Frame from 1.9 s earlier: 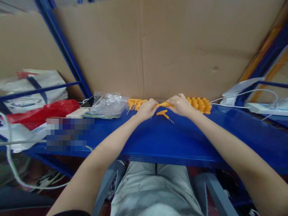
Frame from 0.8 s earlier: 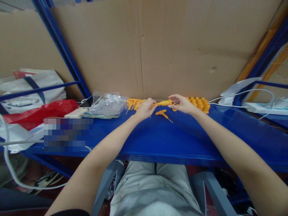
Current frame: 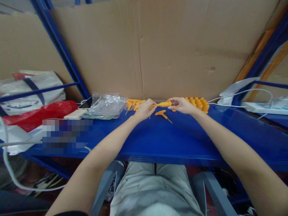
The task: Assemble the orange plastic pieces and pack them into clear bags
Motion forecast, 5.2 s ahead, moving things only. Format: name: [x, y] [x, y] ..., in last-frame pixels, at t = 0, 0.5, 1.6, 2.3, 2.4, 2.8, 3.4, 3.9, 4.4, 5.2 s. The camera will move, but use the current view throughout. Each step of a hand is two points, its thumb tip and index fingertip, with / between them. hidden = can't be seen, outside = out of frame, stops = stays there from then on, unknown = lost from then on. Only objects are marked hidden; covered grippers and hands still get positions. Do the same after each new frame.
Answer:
orange T-handle corkscrew: [155, 106] [155, 106] [156, 103] [169, 101] stops
orange plastic corkscrew sleeve: [166, 104] [166, 105] [167, 103] [173, 104] [172, 104] [172, 106] stops
left hand: [155, 106]/[156, 106] [158, 106]/[158, 106] [155, 105]/[158, 102] [160, 117]/[165, 115] [159, 116]/[165, 115] [159, 116]/[165, 115] stops
right hand: [167, 108]/[165, 103] [165, 107]/[163, 105] [167, 106]/[164, 101] [170, 105]/[174, 104] [170, 105]/[173, 102] [169, 106]/[174, 104] [168, 110]/[171, 106] [170, 110]/[167, 108] [170, 110]/[167, 107] [178, 105]/[175, 100]

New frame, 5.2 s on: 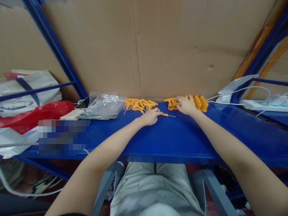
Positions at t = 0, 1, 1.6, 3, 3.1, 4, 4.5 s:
orange T-handle corkscrew: [162, 114] [160, 116] [159, 113] [153, 105] stops
orange plastic corkscrew sleeve: hidden [182, 102] [185, 102] [167, 108] [168, 107] [165, 106] [166, 104]
left hand: [156, 116]/[163, 114] [157, 116]/[157, 117] [157, 114]/[157, 114] [149, 106]/[151, 106] [149, 106]/[151, 106] [152, 107]/[155, 107] [151, 107]/[154, 107]
right hand: [177, 104]/[174, 99] [184, 104]/[179, 99] [184, 101]/[183, 103] [164, 111]/[165, 110] [165, 110]/[165, 108] [164, 107]/[159, 103] [165, 107]/[164, 102]

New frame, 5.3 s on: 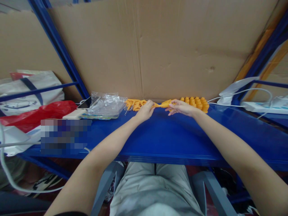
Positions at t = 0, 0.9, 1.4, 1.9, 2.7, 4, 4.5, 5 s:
orange T-handle corkscrew: [155, 106] [155, 105] [154, 105] [154, 105] [155, 103] [165, 101] stops
left hand: [152, 107]/[155, 107] [155, 107]/[155, 106] [154, 106]/[154, 106] [155, 105]/[154, 106] [155, 106]/[156, 102] [149, 114]/[153, 111] [151, 112]/[154, 112] [156, 107]/[155, 105]
right hand: [167, 104]/[166, 105] [168, 105]/[166, 106] [167, 107]/[166, 103] [167, 98]/[168, 109] [167, 101]/[168, 102] [168, 108]/[162, 104] [165, 110]/[161, 107] [172, 105]/[170, 96]

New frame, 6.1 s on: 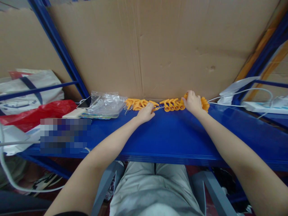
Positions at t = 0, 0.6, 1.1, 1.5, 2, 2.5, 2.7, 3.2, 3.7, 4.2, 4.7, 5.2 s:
orange plastic corkscrew sleeve: [186, 97] [170, 104] [170, 104] [166, 107] [165, 106] [166, 106] [166, 106] [166, 103] stops
left hand: [152, 113]/[154, 110] [149, 110]/[151, 107] [148, 109]/[150, 108] [151, 108]/[153, 106] [152, 107]/[155, 106] [154, 107]/[157, 106] [155, 106]/[156, 106] [153, 105]/[154, 105] [153, 103]/[153, 103] [153, 104]/[153, 104] stops
right hand: [183, 98]/[185, 92] [169, 106]/[166, 103] [170, 106]/[167, 103] [167, 108]/[161, 103] [167, 108]/[162, 103] [165, 108]/[161, 103] [165, 107]/[160, 102] [167, 107]/[165, 96] [168, 99]/[168, 109] [166, 106]/[166, 102] [168, 99]/[166, 108] [167, 97]/[168, 109]

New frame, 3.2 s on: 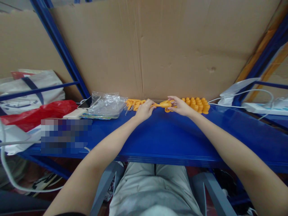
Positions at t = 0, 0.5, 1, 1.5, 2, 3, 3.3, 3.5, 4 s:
right hand: [167, 108]/[165, 97] [168, 100]/[168, 109] [167, 107]/[166, 103] [169, 100]/[166, 109] [168, 98]/[168, 109] [166, 106]/[169, 102] [166, 99]/[171, 106] [166, 96]/[172, 108] [167, 102]/[170, 106]

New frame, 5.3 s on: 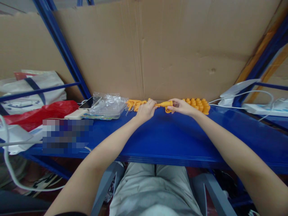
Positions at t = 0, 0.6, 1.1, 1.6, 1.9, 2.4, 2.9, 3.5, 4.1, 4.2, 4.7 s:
orange T-handle corkscrew: [156, 105] [157, 107] [157, 107] [156, 104] [164, 100] [165, 102] [161, 102] [159, 102] stops
orange plastic corkscrew sleeve: [167, 104] [168, 107] [169, 107] [167, 104] [170, 103] [170, 106] [164, 107] [162, 108] stops
orange T-handle corkscrew: hidden hidden hidden hidden hidden [152, 109] [152, 109] [155, 110] [156, 115] stops
left hand: [156, 106]/[155, 105] [158, 108]/[158, 108] [158, 107]/[159, 106] [153, 106]/[157, 102] [150, 112]/[154, 108] [150, 114]/[152, 114] [149, 114]/[150, 115] [150, 106]/[153, 107] [154, 107]/[156, 106] [155, 107]/[155, 109] [159, 113]/[156, 116]
right hand: [166, 108]/[167, 106] [165, 109]/[162, 106] [164, 110]/[161, 107] [166, 108]/[165, 103] [171, 106]/[171, 101] [165, 106]/[169, 104] [159, 107]/[163, 105] [161, 109]/[161, 106] [162, 109]/[160, 107] stops

